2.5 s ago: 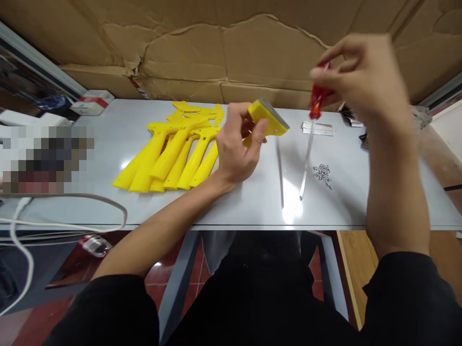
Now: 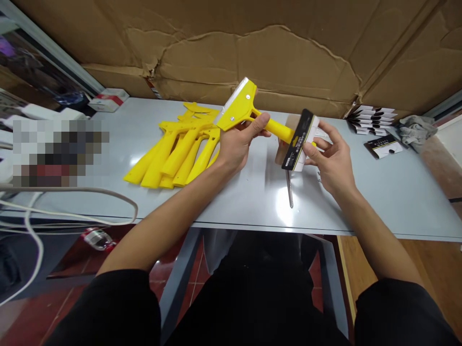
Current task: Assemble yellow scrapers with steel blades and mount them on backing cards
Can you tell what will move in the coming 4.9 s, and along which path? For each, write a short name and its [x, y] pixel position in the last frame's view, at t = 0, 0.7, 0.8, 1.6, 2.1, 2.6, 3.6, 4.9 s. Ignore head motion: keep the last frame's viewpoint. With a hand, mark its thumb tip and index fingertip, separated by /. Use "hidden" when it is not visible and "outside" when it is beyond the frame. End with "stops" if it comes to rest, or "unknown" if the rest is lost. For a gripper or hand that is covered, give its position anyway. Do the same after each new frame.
assembled yellow scraper: [266, 123] [297, 122] [306, 118] [288, 136] [297, 147] [375, 155] [363, 163] [363, 163]
black and white backing card: [299, 140] [298, 129] [309, 121] [279, 108] [290, 127] [372, 130] [359, 144] [359, 144]
left hand: [274, 112]/[260, 108] [282, 117]/[284, 120] [290, 127]/[289, 119] [272, 123]/[264, 121] [283, 134]/[272, 134] [279, 139]/[280, 138] [275, 146]/[280, 145] [275, 149]/[281, 149]
right hand: [306, 144]/[312, 121] [303, 146]/[298, 154] [308, 140]/[301, 144] [294, 167]/[297, 132] [308, 172]/[290, 133] [364, 145]/[370, 121] [386, 160]/[382, 148] [390, 161]/[387, 143]

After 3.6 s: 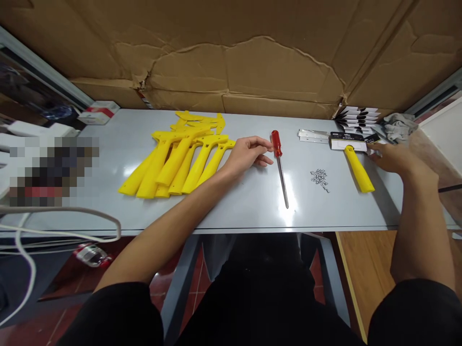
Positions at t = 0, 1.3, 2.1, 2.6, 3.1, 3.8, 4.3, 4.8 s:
black and white backing card: [375, 143] [378, 147] [363, 98] hidden hidden hidden hidden hidden
stack of backing cards: [357, 119] [357, 119] [357, 119] [351, 121] [350, 125] [346, 120] stops
right hand: [374, 155]/[370, 144] [378, 156]/[374, 140] [375, 95]/[370, 90] [360, 124]/[354, 112] [356, 135]/[349, 116] [354, 128]/[350, 111] [350, 129]/[347, 115] [350, 130]/[344, 110]

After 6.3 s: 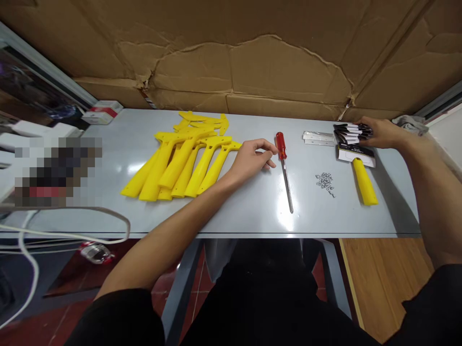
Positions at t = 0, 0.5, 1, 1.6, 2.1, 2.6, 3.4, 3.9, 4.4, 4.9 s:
stack of backing cards: [352, 134] [352, 124] [359, 120] [362, 122] stops
yellow scraper handle: [180, 156] [180, 156] [180, 156] [180, 156] [181, 156] [185, 148] [280, 142] [268, 168] [277, 185] [273, 186]
left hand: [271, 154]/[277, 154] [271, 155]/[278, 154] [271, 153]/[276, 153] [237, 151]/[233, 149] [205, 136]/[185, 131] [206, 146]/[198, 135] [282, 149]/[283, 137] [278, 158]/[250, 135] [280, 174]/[276, 149] [272, 164]/[270, 151]
right hand: [359, 141]/[354, 125] [355, 135]/[361, 116] [361, 134]/[376, 105] [299, 151]/[287, 147] [293, 160]/[283, 159] [295, 160]/[284, 158] [300, 152]/[294, 146] [289, 170]/[285, 168] [320, 143]/[314, 137] [319, 146]/[315, 145]

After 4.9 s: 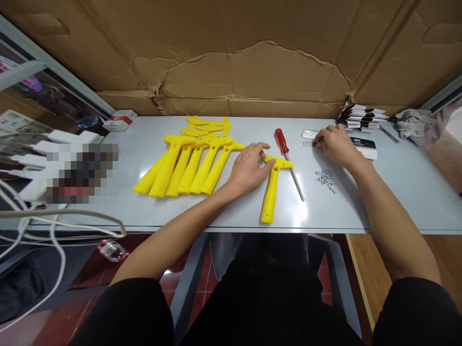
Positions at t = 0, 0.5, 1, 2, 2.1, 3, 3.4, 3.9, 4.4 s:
yellow scraper handle: [273, 183] [281, 190] [277, 185] [279, 182] [279, 183] [277, 180] [278, 178] [269, 187] [271, 187]
steel scraper blade: [315, 136] [315, 132] [301, 142] [284, 147] [288, 144] [277, 147] [281, 143] [279, 155] [277, 155]
left hand: [271, 161]/[270, 149] [276, 170]/[267, 162] [280, 163]/[270, 141] [290, 160]/[271, 143] [290, 161]/[271, 142] [279, 147]/[270, 136] [276, 139]/[271, 143] [278, 152]/[274, 155] [276, 150]/[275, 158]
right hand: [319, 144]/[317, 142] [308, 136]/[317, 123] [302, 141]/[315, 126] [298, 147]/[314, 149] [304, 144]/[318, 147] [293, 158]/[288, 146] [294, 148]/[294, 146] [284, 169]/[285, 170] [280, 145]/[287, 154]

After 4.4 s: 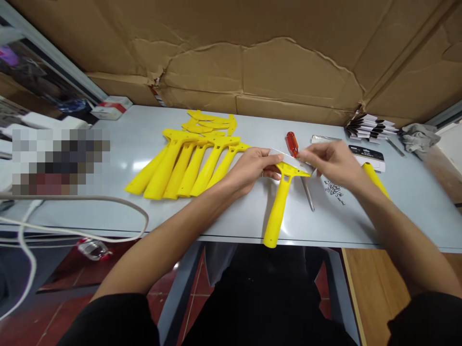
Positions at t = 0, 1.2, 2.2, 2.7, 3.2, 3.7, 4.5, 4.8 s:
yellow scraper handle: [282, 195] [264, 202] [267, 188] [267, 190] [262, 188] [269, 178] stops
steel scraper blade: [290, 161] hidden [294, 162] [296, 163] [298, 164] [297, 160] [301, 161] [301, 161]
yellow clamp plate: hidden [188, 105] [303, 156] [292, 165] [291, 164] [290, 163] [294, 164] [294, 163]
left hand: [288, 155]/[287, 165] [287, 157]/[278, 164] [293, 179]/[296, 162] [301, 180]/[298, 162] [300, 178]/[298, 163] [300, 177]/[299, 166] [302, 178]/[295, 161] [303, 174]/[297, 166]
right hand: [295, 151]/[298, 160] [192, 108]/[194, 97] [304, 157]/[302, 151] [290, 164]/[289, 153] [292, 162]/[292, 162] [294, 163]/[292, 164] [302, 167]/[295, 166] [301, 165]/[293, 164]

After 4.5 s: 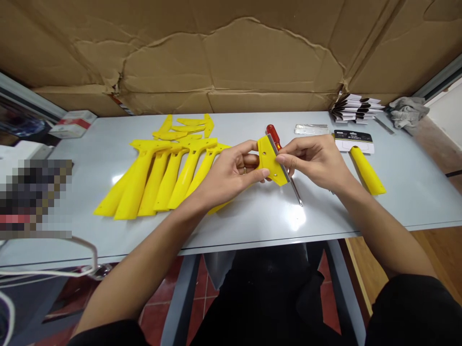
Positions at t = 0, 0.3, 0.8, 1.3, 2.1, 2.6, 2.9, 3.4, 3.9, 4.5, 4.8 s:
yellow scraper handle: [246, 183] [248, 182] [246, 183] [246, 183] [250, 184] [243, 160] [246, 174] [239, 180] [236, 178] stops
steel scraper blade: [279, 158] [279, 157] [278, 155] [278, 155] [277, 152] [273, 140] [296, 179] [293, 186] [291, 181] [290, 177] [291, 181]
yellow clamp plate: [271, 161] [272, 160] [271, 160] [271, 159] [270, 156] [266, 148] hidden hidden hidden hidden hidden
small metal screw: hidden hidden hidden hidden hidden hidden hidden hidden [302, 162] [303, 147] [284, 158]
left hand: [280, 177]/[273, 158] [281, 172]/[276, 162] [282, 168]/[278, 166] [282, 167]/[277, 165] [283, 161]/[273, 165] [272, 157]/[261, 146] [278, 188]/[283, 188] [277, 196]/[276, 196] [272, 190]/[273, 195] [276, 185]/[272, 191] [277, 189]/[274, 192]
right hand: [277, 164]/[276, 163] [276, 163]/[273, 161] [274, 159]/[271, 158] [275, 159]/[273, 158] [278, 161]/[274, 161] [326, 162]/[322, 163] [323, 167]/[321, 171] [319, 163]/[315, 162] [310, 163]/[307, 165] [305, 149]/[298, 144] [288, 163]/[286, 161]

